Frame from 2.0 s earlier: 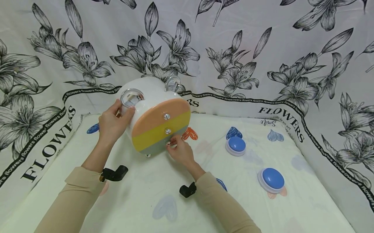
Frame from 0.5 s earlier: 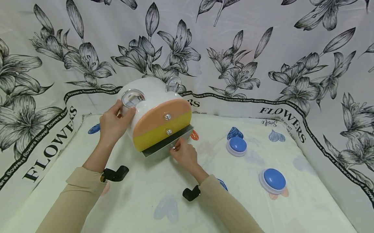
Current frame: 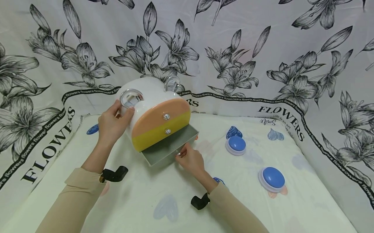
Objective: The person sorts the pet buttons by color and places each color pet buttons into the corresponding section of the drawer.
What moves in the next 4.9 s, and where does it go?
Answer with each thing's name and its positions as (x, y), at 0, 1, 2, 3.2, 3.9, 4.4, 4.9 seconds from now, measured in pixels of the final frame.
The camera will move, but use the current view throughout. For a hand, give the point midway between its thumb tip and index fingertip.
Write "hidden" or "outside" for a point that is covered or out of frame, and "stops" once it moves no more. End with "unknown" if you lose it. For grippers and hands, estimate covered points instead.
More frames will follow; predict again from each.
gray-green drawer: (169, 146) (173, 152) stops
right hand: (174, 156) (183, 167) (184, 173) (203, 159) (233, 141) (237, 143) (236, 145)

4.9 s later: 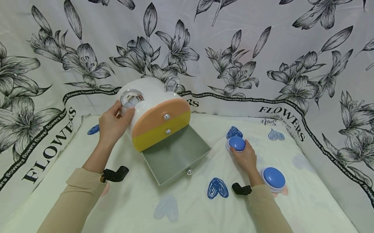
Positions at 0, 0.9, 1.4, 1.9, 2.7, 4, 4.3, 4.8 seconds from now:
blue pet button: (236, 144) (232, 137) (214, 134) (192, 139) (169, 149) stops
right hand: (236, 145) (231, 137) (212, 134) (191, 139) (167, 149) (167, 148) (167, 145) (177, 145)

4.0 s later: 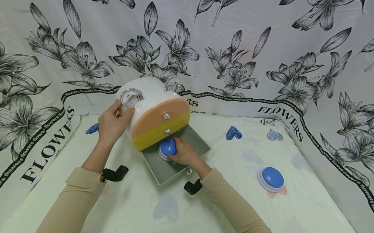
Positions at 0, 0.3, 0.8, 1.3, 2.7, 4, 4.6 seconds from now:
blue pet button: (271, 179) (271, 179) (271, 179) (271, 179) (272, 178) (271, 175) (254, 162)
right hand: (166, 147) (167, 145) (177, 145) (200, 150) (270, 170) (271, 176) (254, 162)

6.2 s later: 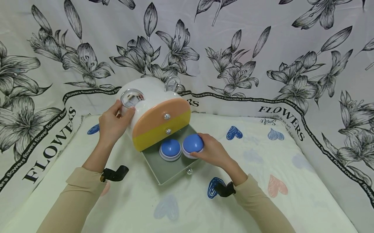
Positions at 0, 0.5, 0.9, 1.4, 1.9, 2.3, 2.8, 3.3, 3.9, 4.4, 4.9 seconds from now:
blue pet button: (193, 145) (189, 149) (187, 151) (185, 151) (184, 154) stops
right hand: (190, 145) (186, 148) (184, 150) (182, 151) (181, 152) (181, 152) (185, 148) (197, 156) (193, 171) (186, 174) (185, 172)

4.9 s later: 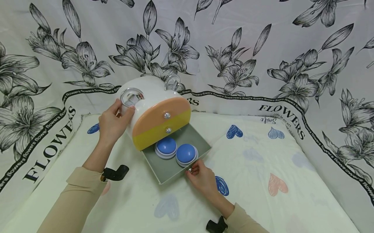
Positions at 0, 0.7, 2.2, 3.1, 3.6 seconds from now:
gray-green drawer: (176, 155) (174, 152) (167, 144) (162, 144) (162, 144)
right hand: (185, 172) (183, 165) (168, 147) (165, 143) (164, 143)

